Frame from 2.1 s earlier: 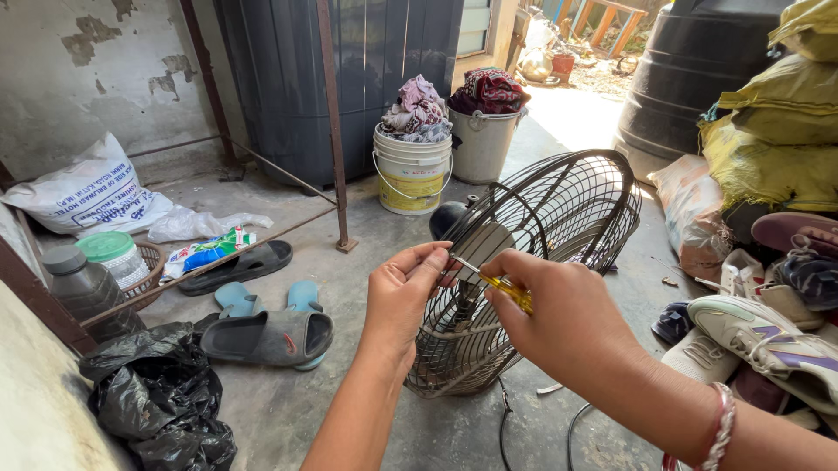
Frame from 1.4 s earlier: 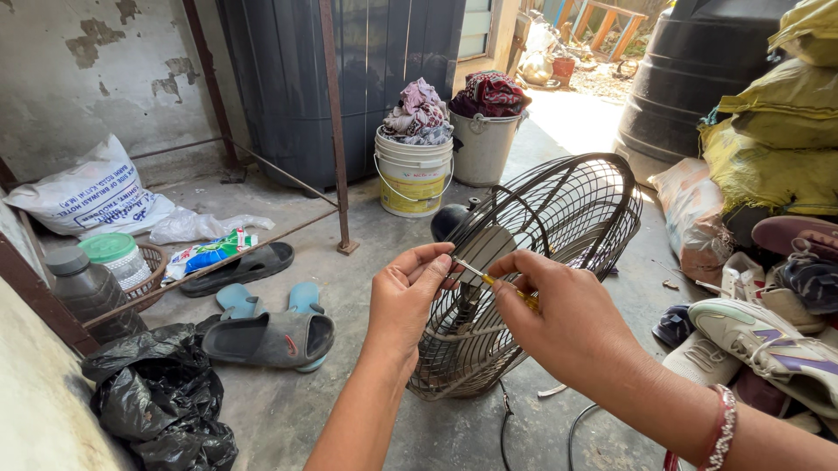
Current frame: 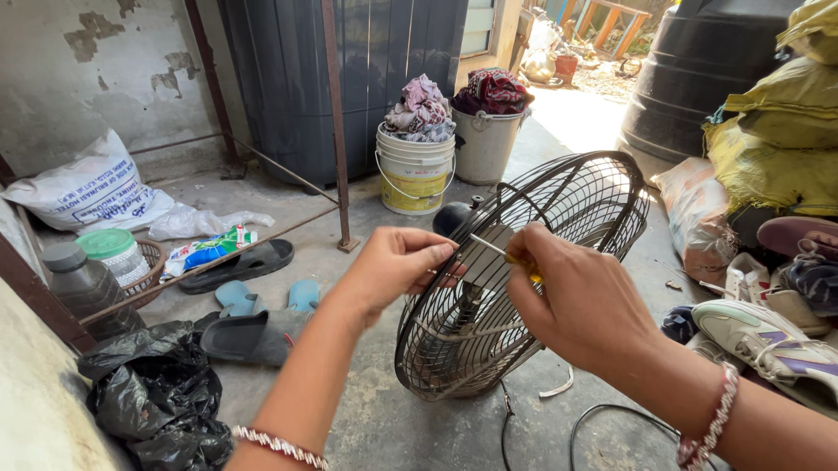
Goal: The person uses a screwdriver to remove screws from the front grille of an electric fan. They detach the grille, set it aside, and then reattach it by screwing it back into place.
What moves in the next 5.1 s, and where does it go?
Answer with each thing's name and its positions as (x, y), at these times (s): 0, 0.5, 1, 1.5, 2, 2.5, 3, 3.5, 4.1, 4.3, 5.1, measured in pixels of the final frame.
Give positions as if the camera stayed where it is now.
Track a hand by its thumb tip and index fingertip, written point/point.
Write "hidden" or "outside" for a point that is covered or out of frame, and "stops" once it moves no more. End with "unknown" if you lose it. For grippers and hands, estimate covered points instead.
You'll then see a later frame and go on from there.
yellow-handled screwdriver: (516, 260) (487, 259) (493, 253) stops
right hand: (516, 270)/(523, 262) (460, 268)/(483, 257) (470, 262)/(475, 256) (461, 262)/(478, 257) stops

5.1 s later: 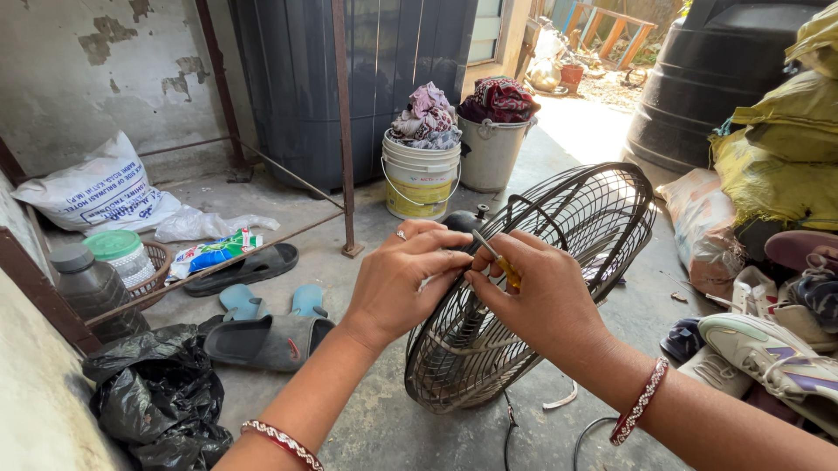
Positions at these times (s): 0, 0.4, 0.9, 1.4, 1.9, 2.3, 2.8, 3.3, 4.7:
yellow-handled screwdriver: (501, 263) (504, 263) (502, 263) (517, 261) (521, 292) (521, 298) (515, 296) (513, 295) (506, 290)
right hand: (471, 277)/(486, 267) (472, 279)/(489, 271) (469, 277)/(484, 272) (504, 274)/(516, 261) (514, 305)/(492, 259) (514, 308)/(492, 271) (517, 309)/(490, 268) (509, 307)/(493, 273) (511, 306)/(513, 292)

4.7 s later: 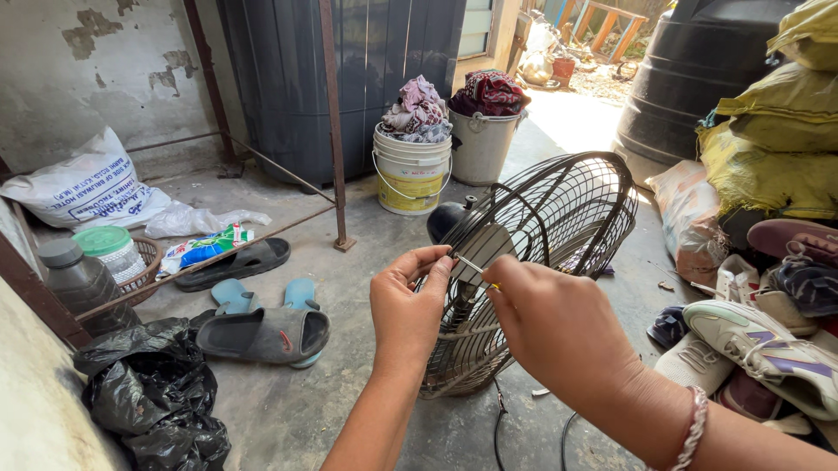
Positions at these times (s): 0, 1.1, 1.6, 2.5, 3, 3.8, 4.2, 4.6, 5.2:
left hand: (447, 259)/(451, 250) (449, 259)/(453, 246) (449, 262)/(455, 249) (457, 262)/(457, 248) (441, 249)/(452, 247) (442, 249)/(444, 250) (443, 244)/(439, 245) (436, 256)/(444, 250) (437, 245)/(440, 250)
right hand: (498, 296)/(500, 282) (510, 304)/(495, 272) (491, 288)/(495, 281) (498, 274)/(503, 270) (505, 291)/(494, 264) (509, 292)/(488, 258) (506, 291)/(480, 258) stops

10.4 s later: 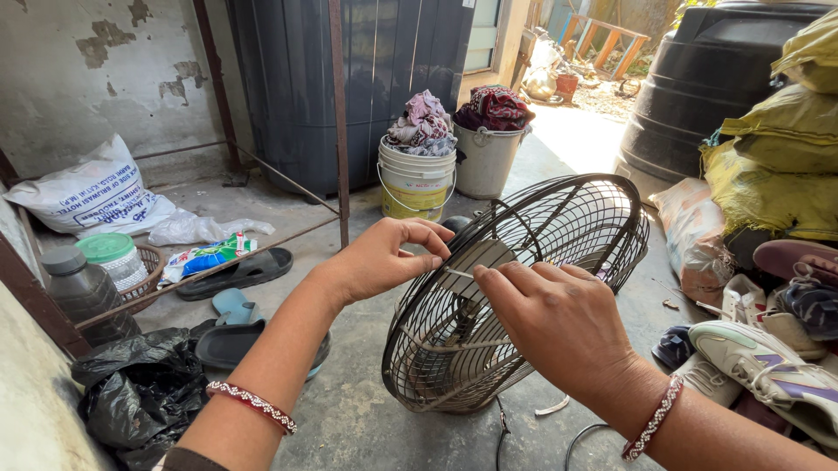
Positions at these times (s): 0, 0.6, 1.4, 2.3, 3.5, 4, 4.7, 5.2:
yellow-handled screwdriver: (488, 281) (487, 281) (531, 305) (514, 312) (507, 297) (505, 296) (514, 301) (511, 301)
left hand: (441, 264)/(446, 264) (433, 270)/(439, 262) (467, 290)/(470, 264) (465, 284)/(474, 269) (447, 270)/(459, 265) stops
right hand: (501, 301)/(485, 271) (479, 287)/(500, 290) (512, 314)/(505, 279) (498, 319)/(496, 310) (511, 317)/(498, 283) (525, 319)/(494, 283) (496, 310)/(496, 290) (495, 310)/(496, 292)

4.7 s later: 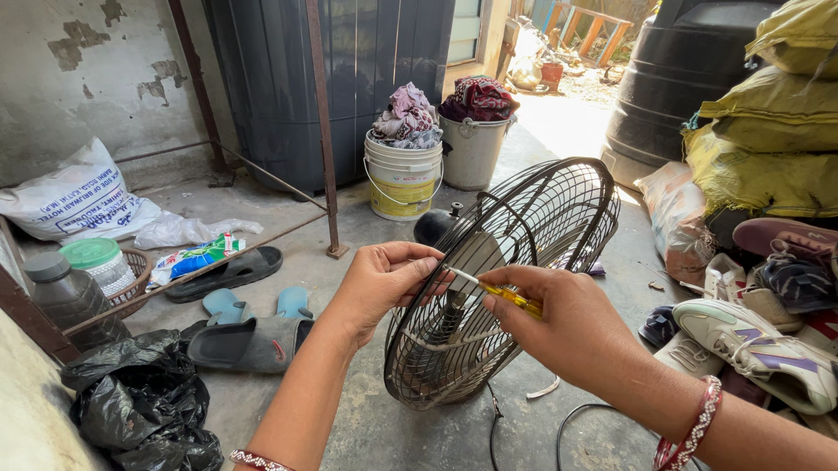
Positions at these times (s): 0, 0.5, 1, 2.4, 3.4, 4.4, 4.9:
yellow-handled screwdriver: (499, 292) (496, 292) (495, 290) (496, 285) (501, 262) stops
right hand: (480, 302)/(481, 281) (479, 302)/(480, 283) (480, 302)/(482, 283) (480, 294)/(484, 277) (487, 268)/(484, 232) stops

